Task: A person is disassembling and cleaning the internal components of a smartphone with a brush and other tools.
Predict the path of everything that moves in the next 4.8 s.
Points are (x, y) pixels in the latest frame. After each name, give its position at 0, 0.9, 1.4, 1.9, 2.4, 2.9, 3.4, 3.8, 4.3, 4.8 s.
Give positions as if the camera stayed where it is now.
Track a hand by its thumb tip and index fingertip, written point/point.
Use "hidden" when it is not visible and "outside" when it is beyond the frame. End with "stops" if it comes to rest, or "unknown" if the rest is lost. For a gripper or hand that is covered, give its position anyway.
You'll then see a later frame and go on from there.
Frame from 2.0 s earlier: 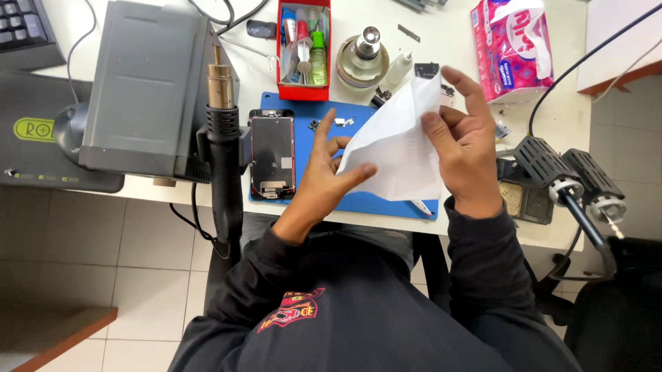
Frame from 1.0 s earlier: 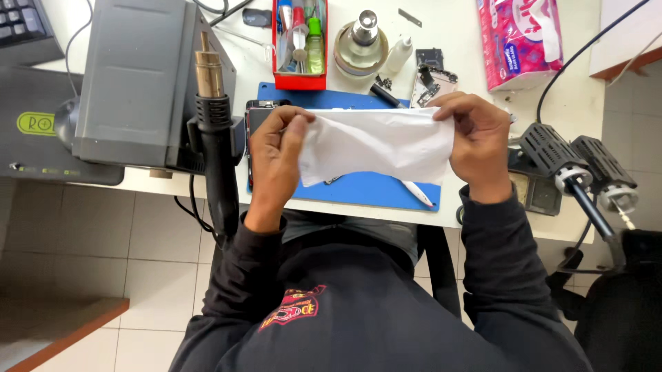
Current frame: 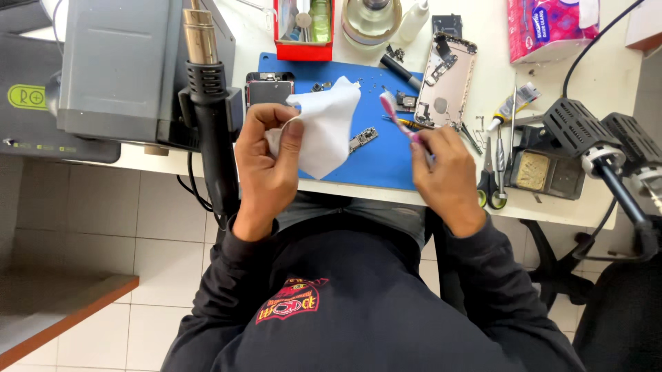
white tissue: (325, 126) (344, 133) (352, 130) (354, 130) (360, 135) (373, 152) (367, 152) (365, 151) (365, 151) (366, 109)
pink and white toothbrush: (407, 131) (403, 144) (384, 150) (411, 130) (421, 124) (406, 147) (383, 147) (370, 152) (386, 135) (412, 119)
left hand: (292, 120)/(290, 115) (343, 160)/(342, 150) (342, 170)/(344, 151) (341, 168)/(345, 152) (338, 135)/(331, 132) (336, 161)/(322, 147) (325, 170)/(320, 169) (325, 169)/(321, 166) (332, 149)/(327, 134) (341, 109)/(337, 112)
right hand: (413, 142)/(415, 137) (416, 158)/(413, 154) (407, 171)/(389, 161) (428, 146)/(417, 142) (420, 143)/(416, 134) (414, 161)/(408, 151) (406, 157)/(397, 154) (404, 159)/(392, 152) (407, 147)/(400, 135) (421, 140)/(417, 132)

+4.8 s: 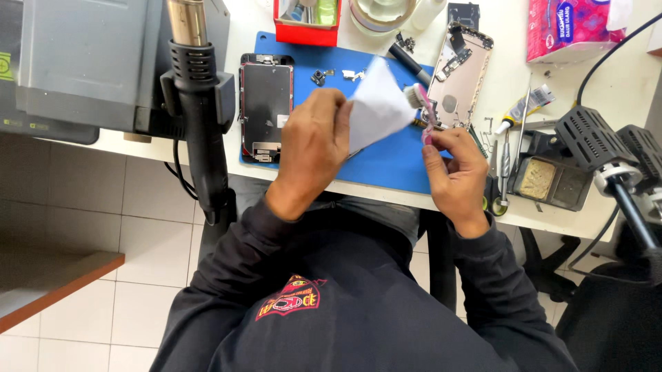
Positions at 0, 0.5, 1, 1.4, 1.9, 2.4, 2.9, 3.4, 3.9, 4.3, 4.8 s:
white tissue: (374, 106) (347, 123) (342, 125) (334, 124) (334, 124) (336, 124) (360, 109) (340, 105) (339, 104) (326, 89) (333, 114)
pink and white toothbrush: (428, 126) (398, 117) (390, 111) (383, 162) (390, 151) (376, 169) (431, 142) (418, 143) (410, 147) (440, 122) (403, 151)
left hand: (348, 104)/(343, 107) (319, 113)/(312, 82) (343, 149)/(336, 123) (329, 151)/(326, 121) (327, 149)/(329, 125) (328, 149)/(330, 126) (354, 126)/(355, 96) (360, 144)/(333, 110) (361, 143)/(334, 108) (330, 114)/(311, 74) (347, 145)/(327, 114)
right hand: (430, 143)/(427, 134) (374, 145)/(386, 105) (377, 133)/(388, 97) (402, 169)/(397, 164) (416, 159)/(402, 153) (406, 173)/(387, 167) (443, 152)/(437, 139) (446, 156)/(431, 147) (436, 165)/(420, 152) (446, 136)/(440, 128) (422, 159)/(417, 156)

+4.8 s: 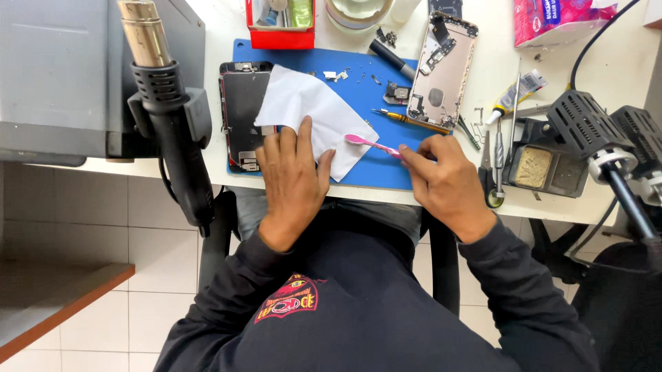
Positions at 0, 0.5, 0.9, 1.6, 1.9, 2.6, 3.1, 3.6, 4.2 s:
white tissue: (316, 119) (317, 117) (382, 157) (371, 157) (372, 158) (374, 160) (376, 164) (373, 162) (371, 158)
pink and white toothbrush: (390, 151) (410, 127) (462, 137) (389, 114) (383, 119) (390, 150) (399, 139) (392, 147) (370, 163)
left hand: (333, 149)/(309, 120) (325, 149)/(314, 116) (321, 172)/(347, 128) (338, 156)/(332, 171) (345, 167)/(339, 151) (346, 172)/(341, 153) (345, 174)/(343, 154) (327, 154)/(319, 142) (317, 168)/(328, 155)
right hand: (410, 157)/(405, 154) (421, 143)/(415, 132) (404, 153)/(425, 98) (387, 138)/(393, 143) (383, 138)/(389, 123) (413, 166)/(397, 152) (423, 158)/(405, 143) (409, 163)/(399, 151) (399, 176)/(378, 164)

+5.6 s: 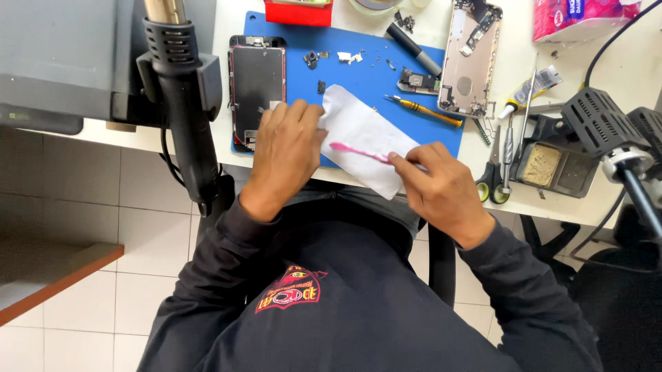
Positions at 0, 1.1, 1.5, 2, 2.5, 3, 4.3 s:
white tissue: (364, 139) (375, 161) (349, 138) (359, 144) (370, 142) (388, 152) (337, 116)
pink and white toothbrush: (380, 159) (434, 112) (396, 144) (392, 145) (428, 116) (439, 118) (389, 136)
left hand: (322, 133)/(320, 115) (330, 146)/(338, 141) (305, 124)/(307, 123) (331, 148)/(316, 123) (335, 119)/(336, 112) (347, 138)/(350, 127) (302, 123)/(296, 91)
right hand: (403, 163)/(395, 162) (443, 130)/(435, 117) (419, 146)/(410, 149) (419, 154)/(403, 154) (438, 134)/(432, 123) (449, 137)/(444, 126) (404, 150)/(397, 142)

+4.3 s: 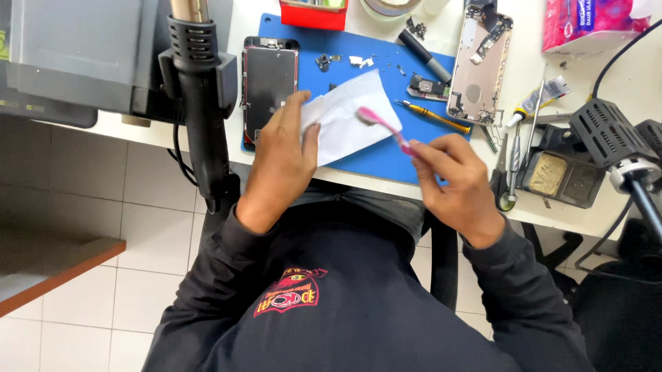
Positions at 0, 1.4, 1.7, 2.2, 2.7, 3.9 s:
white tissue: (349, 117) (361, 118) (393, 133) (389, 128) (394, 123) (501, 138)
pink and white toothbrush: (399, 138) (413, 76) (453, 83) (457, 73) (445, 81) (534, 125)
left hand: (314, 123)/(309, 91) (368, 145)/(342, 114) (367, 129)/(363, 127) (370, 111)/(369, 97) (397, 102)/(396, 102) (473, 143)/(485, 112)
right hand: (414, 153)/(408, 144) (380, 121)/(392, 96) (416, 119)/(424, 114) (414, 133)/(433, 79) (417, 121)/(423, 97) (523, 156)/(534, 131)

